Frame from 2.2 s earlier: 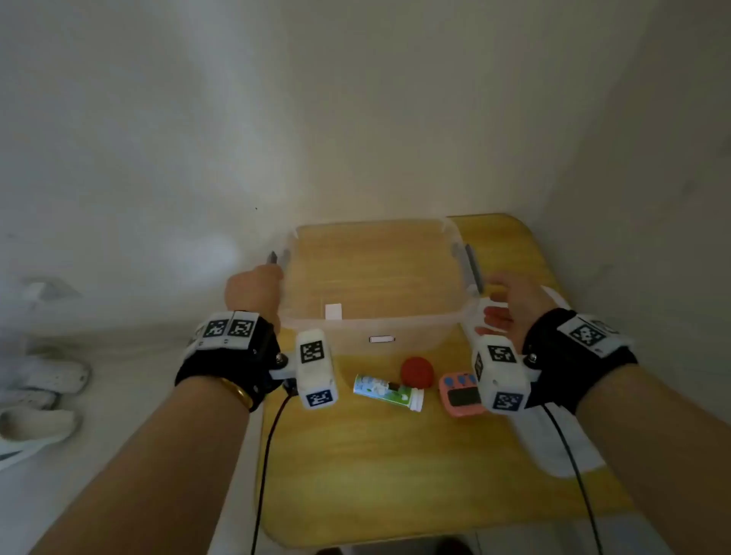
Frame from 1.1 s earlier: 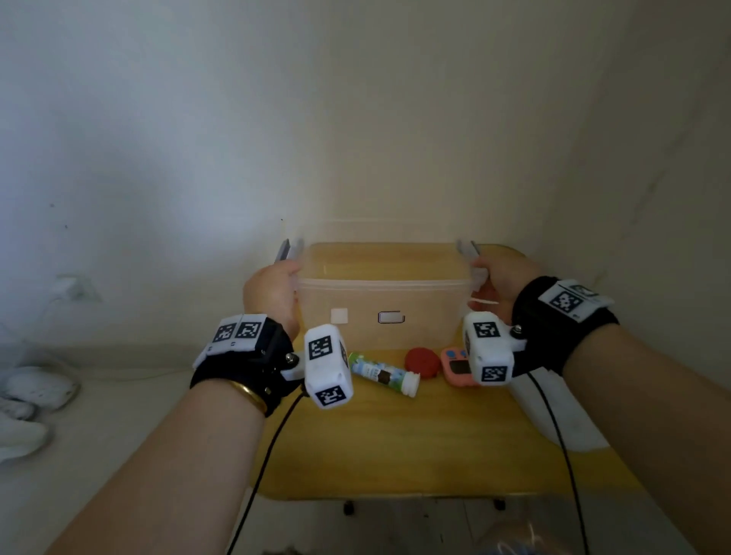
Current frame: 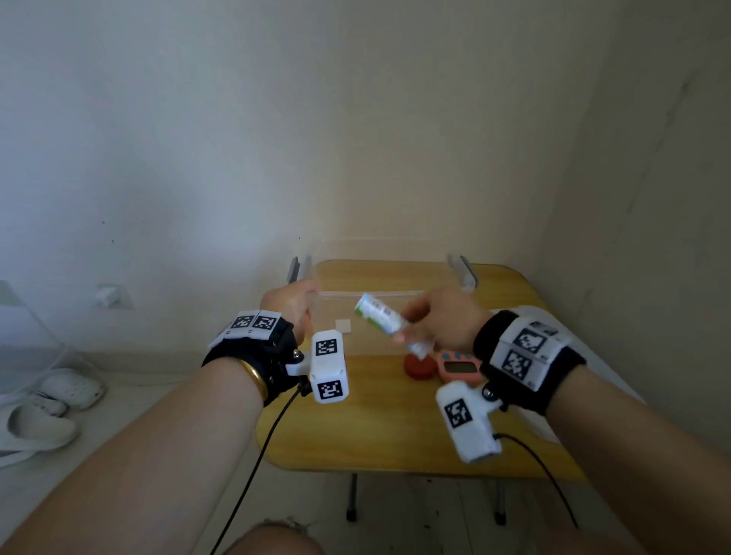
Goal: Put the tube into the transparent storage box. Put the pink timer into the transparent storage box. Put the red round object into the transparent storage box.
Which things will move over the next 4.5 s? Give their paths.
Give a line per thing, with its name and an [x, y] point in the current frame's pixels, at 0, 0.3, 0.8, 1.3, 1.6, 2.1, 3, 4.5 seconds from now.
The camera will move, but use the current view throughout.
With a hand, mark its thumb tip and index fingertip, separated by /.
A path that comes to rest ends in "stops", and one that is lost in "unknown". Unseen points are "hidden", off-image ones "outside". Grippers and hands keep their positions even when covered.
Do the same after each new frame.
green and white tube: [389, 324] [411, 262] [393, 291] [420, 333] stops
pink timer: [459, 366] [459, 366] [459, 366] [459, 366] [459, 366] [460, 368] [409, 275] [408, 340]
red round object: [419, 366] [419, 366] [419, 366] [419, 366] [419, 366] [419, 366] [419, 366] [415, 382]
left hand: [317, 289]/[312, 294] [299, 300]/[303, 306] [295, 291]/[288, 283] [305, 283]/[288, 279] [307, 279]/[292, 282] [304, 279]/[291, 283] [306, 283]/[296, 283] [305, 284]/[300, 290]
right hand: [390, 339]/[394, 329] [409, 276]/[416, 271] [399, 289]/[406, 281] [476, 274]/[475, 289] [477, 351]/[485, 351] [445, 389]/[461, 372] [401, 272]/[412, 298] [403, 385]/[430, 380]

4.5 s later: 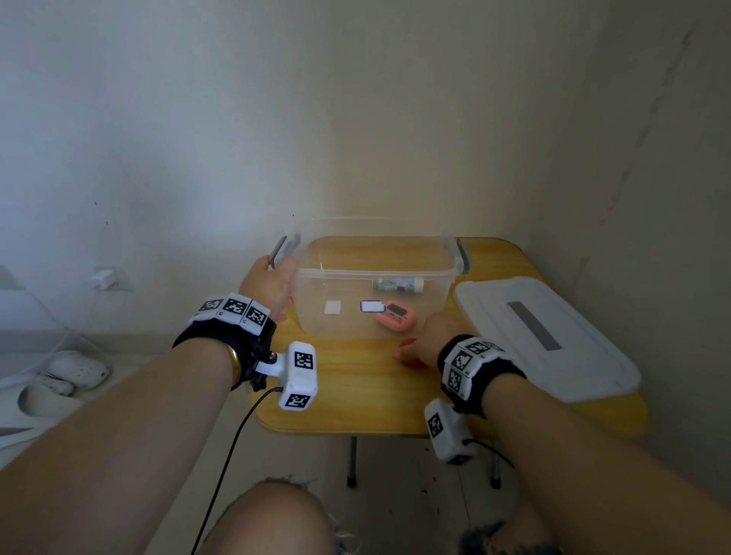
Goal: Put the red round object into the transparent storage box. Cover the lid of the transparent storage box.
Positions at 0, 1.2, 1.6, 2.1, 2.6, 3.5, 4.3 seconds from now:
red round object: [409, 352] [416, 264] [398, 336] stops
white box lid with grey handle: [539, 330] [539, 330] [539, 330] [539, 330] [539, 330] [529, 327] [540, 314]
left hand: [294, 255]/[290, 262] [296, 250]/[295, 265] [293, 253]/[296, 266] [303, 260]/[300, 278] [304, 249]/[273, 249] [511, 366]/[502, 337] [533, 379]/[523, 356]
right hand: [394, 353]/[420, 348] [394, 254]/[404, 268] [408, 261]/[410, 266] [416, 281]/[424, 290] [457, 270]/[458, 262] [553, 364]/[626, 364] [620, 346]/[649, 342]

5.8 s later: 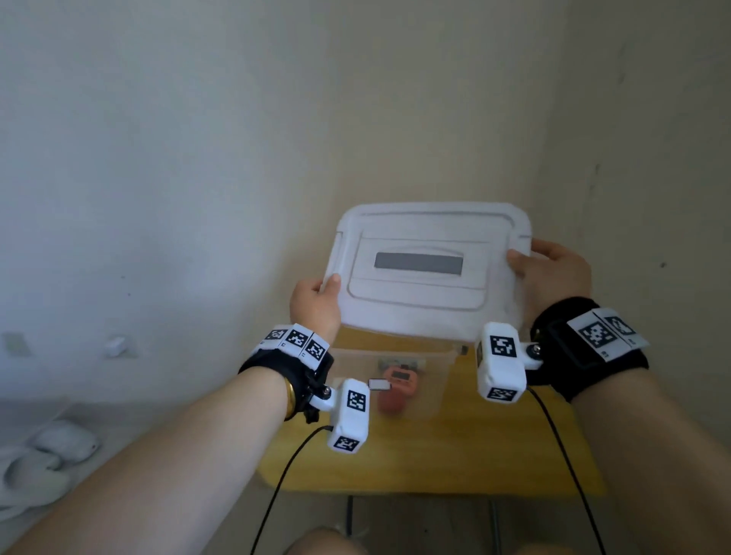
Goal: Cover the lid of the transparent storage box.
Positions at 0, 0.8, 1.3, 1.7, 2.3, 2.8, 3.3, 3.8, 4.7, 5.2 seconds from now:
white box lid with grey handle: [423, 267] [378, 303] [376, 318] [378, 322] [377, 326] [377, 326] [378, 327] [377, 327] [377, 326] [377, 316]
transparent storage box: [388, 372] [388, 372] [388, 372] [388, 372] [388, 372] [388, 372] [388, 372] [388, 372] [375, 372] [375, 359]
left hand: [335, 271]/[329, 284] [311, 298]/[295, 304] [306, 320]/[308, 319] [306, 327]/[304, 323] [312, 326]/[303, 323] [315, 335]/[310, 343] [315, 330]/[309, 335] [312, 330]/[314, 331] [308, 333]/[311, 318] [313, 320]/[312, 306]
right hand: [507, 250]/[518, 239] [445, 322]/[440, 309] [443, 326]/[433, 324] [448, 333]/[444, 340] [448, 336]/[437, 337] [440, 336]/[447, 347] [444, 338]/[447, 334] [447, 336]/[446, 327] [450, 332]/[455, 316] [443, 323]/[447, 309]

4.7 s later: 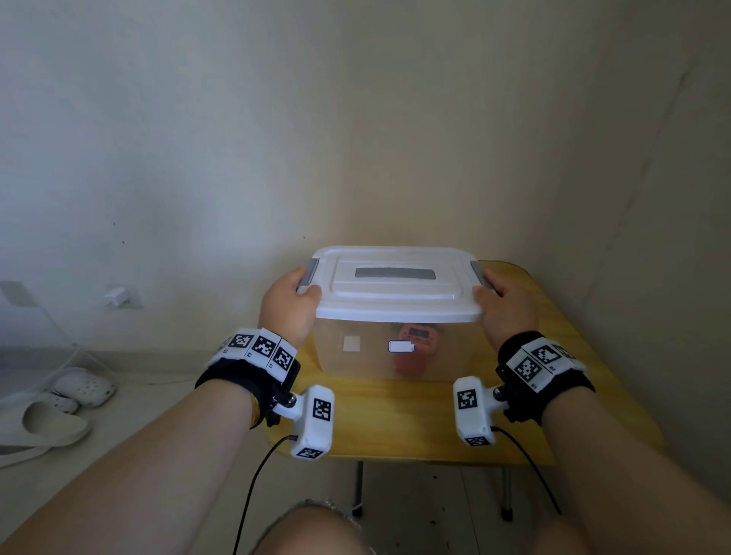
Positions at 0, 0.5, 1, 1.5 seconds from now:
white box lid with grey handle: [395, 278] [394, 267] [392, 259] [392, 259]
transparent storage box: [394, 333] [394, 319] [392, 310] [391, 310]
left hand: [314, 286]/[317, 269] [319, 270]/[318, 254] [319, 263]/[320, 250] [318, 263]/[317, 251]
right hand: [480, 286]/[485, 267] [472, 275]/[475, 259] [468, 267]/[474, 252] [473, 262]/[471, 252]

